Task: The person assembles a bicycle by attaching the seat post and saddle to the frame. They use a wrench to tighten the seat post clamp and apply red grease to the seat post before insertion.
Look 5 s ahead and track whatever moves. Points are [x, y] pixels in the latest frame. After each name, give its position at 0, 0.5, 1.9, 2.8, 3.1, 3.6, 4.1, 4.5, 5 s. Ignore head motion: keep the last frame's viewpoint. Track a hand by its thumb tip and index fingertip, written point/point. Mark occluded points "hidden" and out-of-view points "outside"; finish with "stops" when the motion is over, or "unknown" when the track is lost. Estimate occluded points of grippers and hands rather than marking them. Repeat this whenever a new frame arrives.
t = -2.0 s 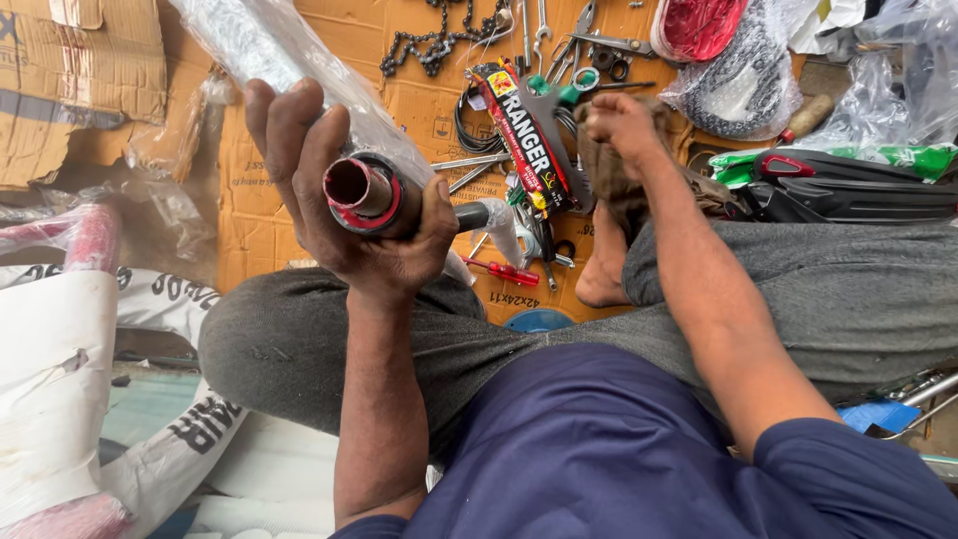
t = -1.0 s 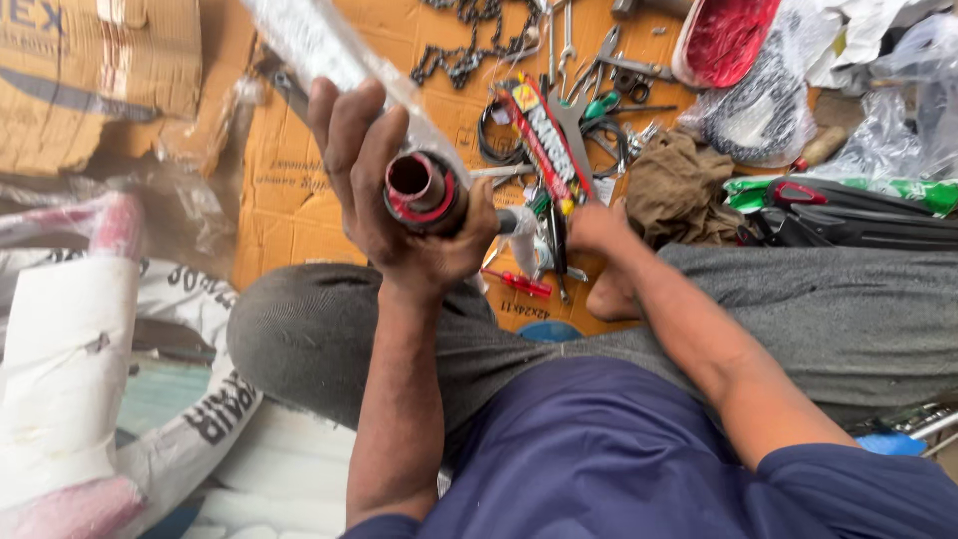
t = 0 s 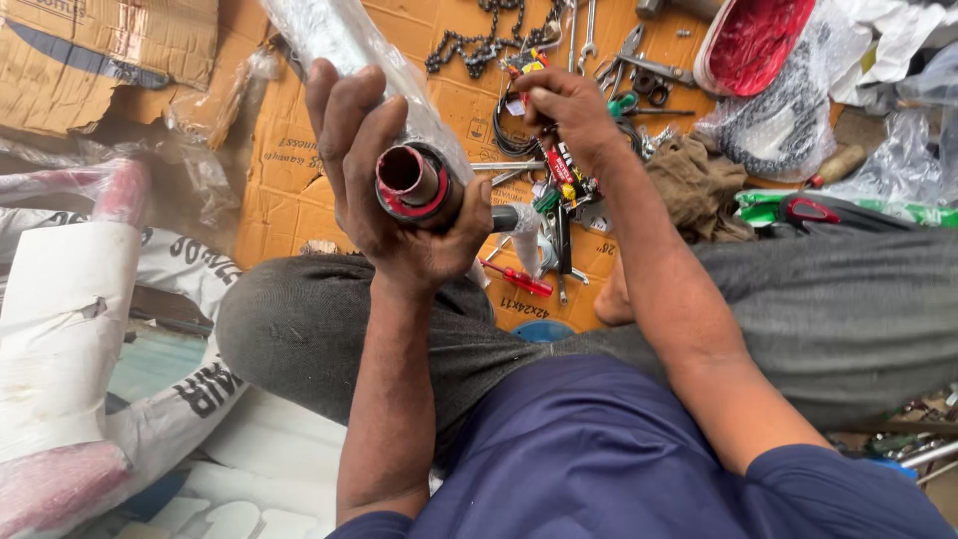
plastic-wrapped bicycle frame with fork: [374, 82] [397, 78] [377, 78] [301, 77] [292, 89] [267, 109] [251, 95] [236, 82] [229, 89]
red and black Ranger packet: [557, 150] [562, 115] [497, 112] hidden hidden hidden hidden hidden hidden
silver headset bearing ring: hidden hidden hidden [382, 171] [391, 228] [408, 213] [399, 234] [400, 230] [403, 245]
black threaded headset cup: hidden hidden hidden [420, 129] [409, 147] [408, 110] [350, 238] [357, 254] [343, 300]
left hand: [482, 169]/[396, 103] [476, 172]/[386, 101] [477, 165]/[395, 100] [482, 190]/[409, 132] [474, 199]/[404, 147] [468, 213]/[386, 158] [453, 224]/[374, 157] [463, 229]/[377, 155] [468, 234]/[394, 181]
right hand: [536, 91]/[522, 87] [560, 159]/[567, 143] [566, 200]/[565, 190] [366, 170]/[358, 142] [354, 202]/[348, 168] [412, 163]/[361, 72] [372, 282]/[266, 212] [400, 274]/[294, 284] [291, 322]/[309, 274]

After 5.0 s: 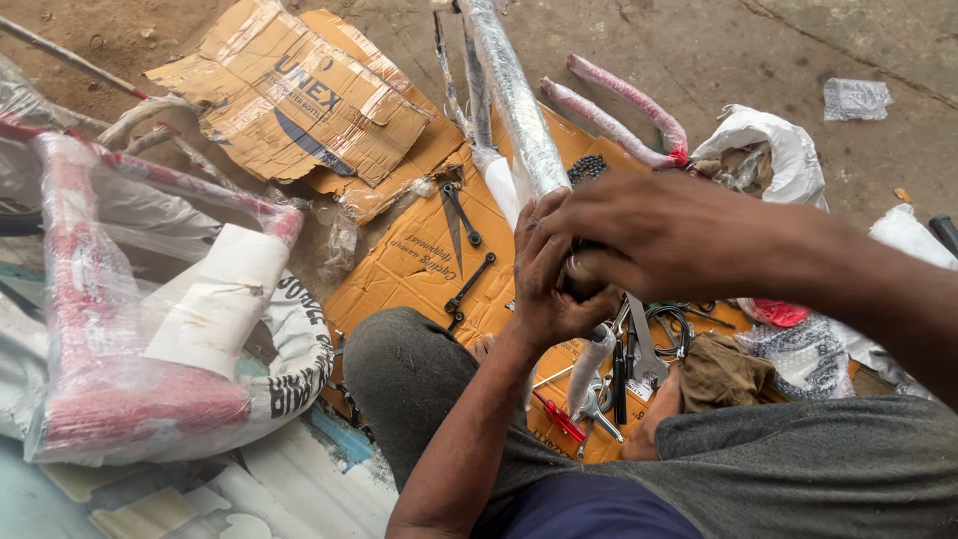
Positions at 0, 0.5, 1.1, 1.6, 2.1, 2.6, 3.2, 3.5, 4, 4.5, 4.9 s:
plastic-wrapped bicycle frame with fork: [539, 162] [548, 170] [539, 166] [537, 176] [542, 171] [537, 168] [543, 182] [543, 179] [529, 150] [540, 174] [535, 167]
black threaded headset cup: [584, 262] [585, 271] [574, 286] [568, 290] [582, 278] hidden hidden hidden hidden [584, 264] [567, 261]
left hand: [620, 281]/[599, 232] [618, 285]/[597, 234] [612, 284]/[594, 244] [610, 290]/[598, 256] [618, 287]/[598, 239] [618, 289]/[594, 255] [617, 305]/[592, 248] [625, 303]/[596, 244] [613, 302]/[583, 242] [606, 290]/[587, 250] [611, 295]/[588, 255]
right hand: [563, 257]/[558, 249] [574, 259]/[584, 241] [560, 265]/[551, 236] [553, 271]/[574, 247] [566, 276]/[556, 252] [544, 291]/[553, 251] [544, 295]/[531, 289] [550, 293]/[539, 260] [543, 267]/[528, 216] [572, 288]/[547, 242] [536, 273]/[536, 225]

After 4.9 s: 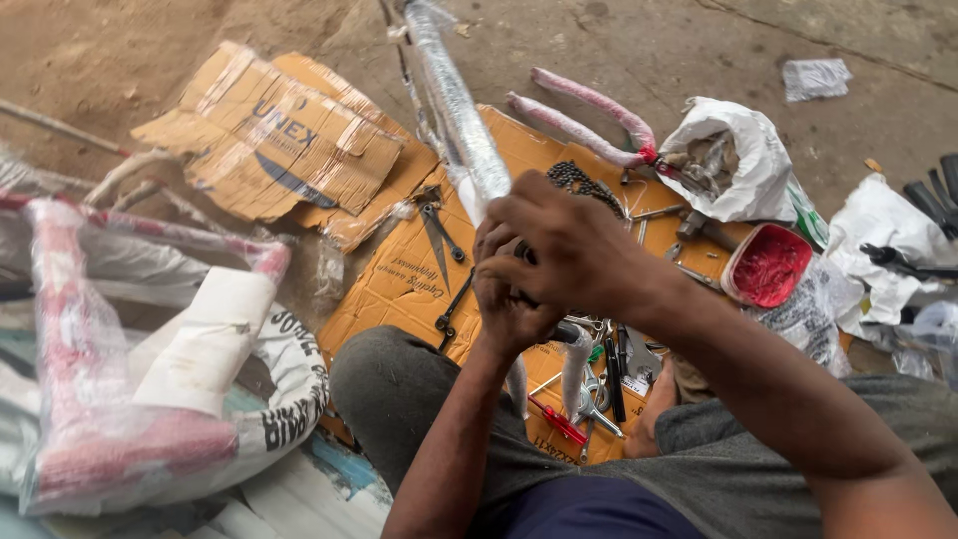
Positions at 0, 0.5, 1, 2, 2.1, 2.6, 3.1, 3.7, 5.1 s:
left hand: [575, 279]/[548, 243] [567, 275]/[542, 229] [570, 279]/[543, 227] [566, 274]/[534, 224] [569, 277]/[541, 227] [569, 274]/[540, 227] [572, 273]/[546, 228] [570, 274]/[544, 230] [568, 269]/[535, 218]
right hand: [498, 267]/[491, 222] [534, 281]/[491, 233] [500, 268]/[476, 219] [533, 288]/[494, 229] [504, 277]/[489, 216] [541, 281]/[494, 218] [498, 271]/[469, 211] [496, 282]/[472, 223] [515, 273]/[495, 200]

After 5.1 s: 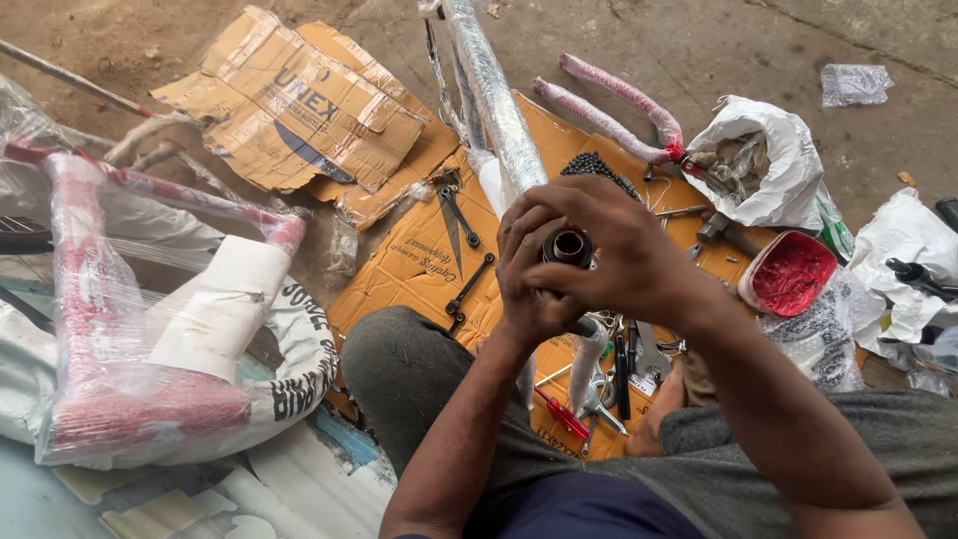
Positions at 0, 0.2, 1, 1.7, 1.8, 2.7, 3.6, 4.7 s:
black threaded headset cup: [567, 247] [566, 245] [567, 245] [552, 248] [554, 256] [556, 259] [548, 256] [561, 247]
left hand: [593, 268]/[565, 214] [593, 269]/[564, 213] [596, 273]/[570, 217] [586, 268]/[562, 218] [584, 268]/[559, 219] [587, 275]/[510, 199] [593, 282]/[514, 201] [595, 271]/[525, 200]
right hand: [541, 268]/[529, 193] [537, 273]/[513, 203] [534, 275]/[519, 199] [563, 269]/[571, 239] [553, 280]/[540, 232] [542, 287]/[517, 237] [531, 272]/[538, 231] [538, 279]/[529, 234]

